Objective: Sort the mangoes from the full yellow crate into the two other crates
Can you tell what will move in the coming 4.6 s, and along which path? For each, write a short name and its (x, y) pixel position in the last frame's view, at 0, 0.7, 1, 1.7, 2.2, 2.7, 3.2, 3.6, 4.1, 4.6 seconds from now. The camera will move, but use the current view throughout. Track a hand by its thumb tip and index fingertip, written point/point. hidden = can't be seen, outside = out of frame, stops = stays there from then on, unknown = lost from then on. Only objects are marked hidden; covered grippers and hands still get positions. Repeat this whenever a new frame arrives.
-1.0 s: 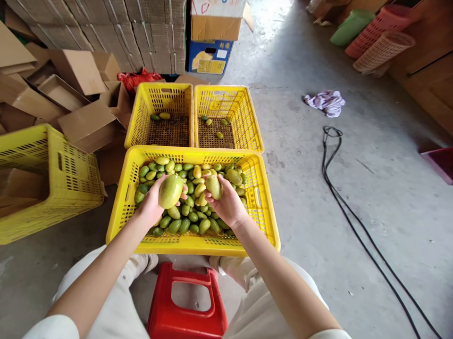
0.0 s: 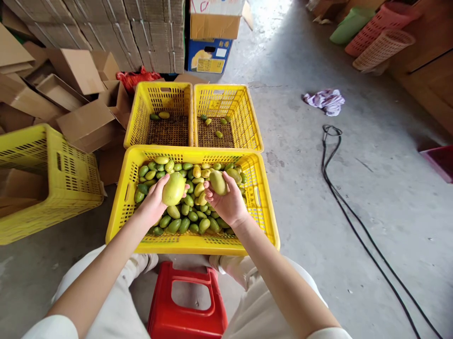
large yellow-green mango: (173, 188) (171, 191) (171, 187) (175, 188) (172, 181) (166, 180) (164, 174) (159, 179) (158, 178) (162, 175)
small green mango: (218, 184) (215, 188) (214, 188) (216, 188) (217, 186) (214, 182) (218, 179) (218, 179) (220, 174) (224, 176)
left hand: (170, 171)/(179, 178) (164, 169)/(175, 183) (174, 173)/(175, 179) (172, 173)/(178, 178) (164, 166)/(172, 174) (162, 167)/(166, 169) (157, 162)/(160, 166) (156, 160)/(158, 167) (150, 163)/(161, 166) (162, 167)/(159, 167)
right hand: (217, 169)/(213, 180) (215, 168)/(207, 179) (210, 173)/(206, 175) (215, 169)/(208, 177) (214, 168)/(213, 179) (215, 172)/(215, 173) (220, 171)/(217, 167) (219, 169)/(221, 170) (223, 169)/(224, 163) (223, 169)/(224, 161)

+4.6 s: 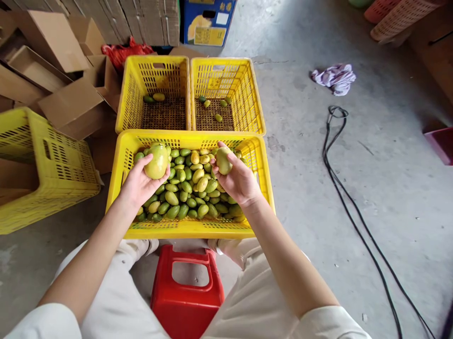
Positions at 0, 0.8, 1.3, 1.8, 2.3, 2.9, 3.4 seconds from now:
large yellow-green mango: (156, 161) (158, 161) (157, 164) (159, 165) (160, 163) (155, 156) (145, 160)
left hand: (155, 152)/(152, 152) (148, 141)/(158, 153) (149, 144)/(163, 151) (154, 150)/(162, 154) (163, 154)/(162, 156) (145, 141)/(150, 145) (135, 137)/(145, 146)
right hand: (222, 152)/(223, 144) (223, 152)/(226, 149) (224, 153)/(222, 148) (231, 141)/(224, 146) (227, 144)/(221, 151) (220, 146)/(216, 155) (220, 154)/(215, 152)

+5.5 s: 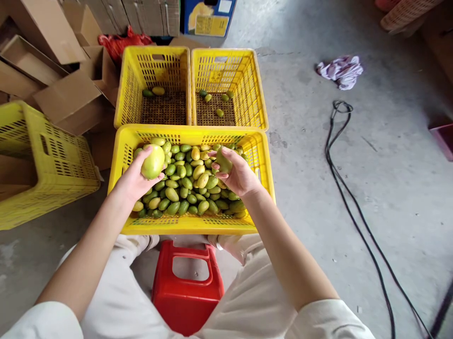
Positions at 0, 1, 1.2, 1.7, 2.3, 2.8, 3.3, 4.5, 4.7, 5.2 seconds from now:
large yellow-green mango: (153, 162) (165, 161) (164, 161) (160, 159) (167, 157) (161, 164) (162, 165) (166, 165) (161, 166) (159, 167)
small green mango: (224, 160) (217, 157) (217, 157) (224, 163) (221, 163) (221, 162) (221, 163) (219, 163) (220, 163) (217, 167)
left hand: (157, 147)/(156, 151) (167, 151)/(165, 149) (163, 148)/(166, 150) (164, 148)/(166, 151) (162, 144)/(172, 150) (163, 148)/(167, 158) (162, 148)/(167, 155) (164, 150)/(169, 152) (159, 150)/(167, 152) (157, 156)/(169, 161)
right hand: (218, 147)/(220, 152) (218, 149)/(220, 151) (217, 149)/(216, 145) (218, 147)/(218, 150) (217, 150)/(215, 150) (216, 141)/(210, 155) (215, 144)/(212, 153) (216, 154)/(214, 147) (212, 152)/(216, 150) (215, 154)/(212, 158)

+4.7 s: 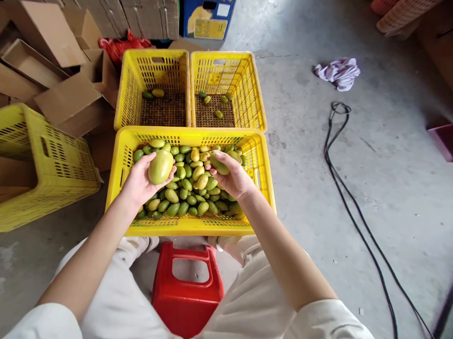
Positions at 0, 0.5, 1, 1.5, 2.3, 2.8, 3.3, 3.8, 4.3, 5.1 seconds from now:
large yellow-green mango: (161, 168) (159, 169) (152, 126) stops
small green mango: (219, 165) (216, 168) (219, 135) hidden hidden hidden hidden hidden hidden hidden
large green mango: hidden hidden hidden hidden hidden hidden (190, 191) (168, 168) (164, 168) (171, 168)
medium green mango: hidden hidden hidden hidden hidden (227, 180) (225, 174) (222, 176) (213, 172) (215, 173)
left hand: (159, 152)/(166, 154) (156, 158)/(168, 162) (150, 115)/(157, 121) (175, 151)/(175, 153) (187, 214)/(188, 205) unknown
right hand: (211, 154)/(215, 152) (214, 156)/(212, 160) (218, 134)/(222, 129) (226, 149)/(226, 149) unknown

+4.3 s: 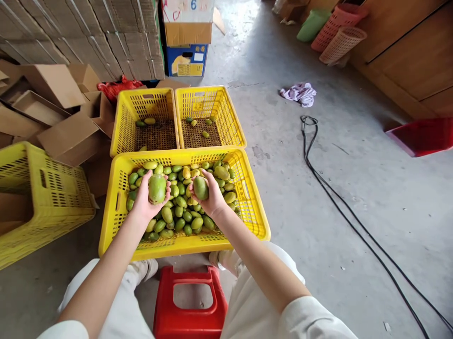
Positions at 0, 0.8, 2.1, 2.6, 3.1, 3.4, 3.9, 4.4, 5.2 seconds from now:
large green mango: (157, 188) (163, 188) (167, 188) (162, 184) (162, 180) (163, 180) (152, 185) (154, 187) (161, 186)
medium green mango: (201, 188) (204, 189) (199, 186) (195, 181) stops
left hand: (152, 173)/(165, 175) (158, 168)/(168, 174) (160, 170)/(172, 179) (155, 168)/(169, 173) (170, 177)/(167, 176) (156, 166)/(164, 173) (139, 164)/(152, 174) (146, 168)/(162, 171) (162, 173)/(163, 177)
right hand: (198, 166)/(195, 179) (201, 174)/(201, 178) (197, 169)/(196, 175) (191, 169)/(191, 170) (192, 168)/(194, 170) (191, 167)/(196, 171) (192, 169)/(196, 171) (192, 164)/(191, 173) (193, 167)/(190, 174)

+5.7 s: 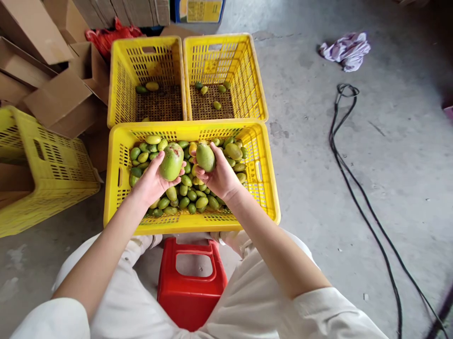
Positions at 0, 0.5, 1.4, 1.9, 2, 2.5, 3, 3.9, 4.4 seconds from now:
large green mango: (171, 162) (171, 163) (167, 162) (164, 163) (163, 163) (166, 165) (165, 163) (162, 162) (155, 163)
medium green mango: (205, 157) (205, 158) (196, 161) (200, 162) (200, 159) stops
left hand: (167, 145)/(177, 155) (173, 157)/(174, 156) (160, 142)/(172, 153) (152, 138)/(177, 149) (151, 135)/(176, 151) (159, 137)/(174, 153) (157, 140)/(174, 153) (154, 134)/(169, 152) (142, 132)/(169, 149)
right hand: (205, 135)/(197, 150) (205, 137)/(198, 149) (192, 152)/(197, 147) (196, 147)/(194, 146) (198, 143)/(192, 145) (202, 139)/(193, 148) stops

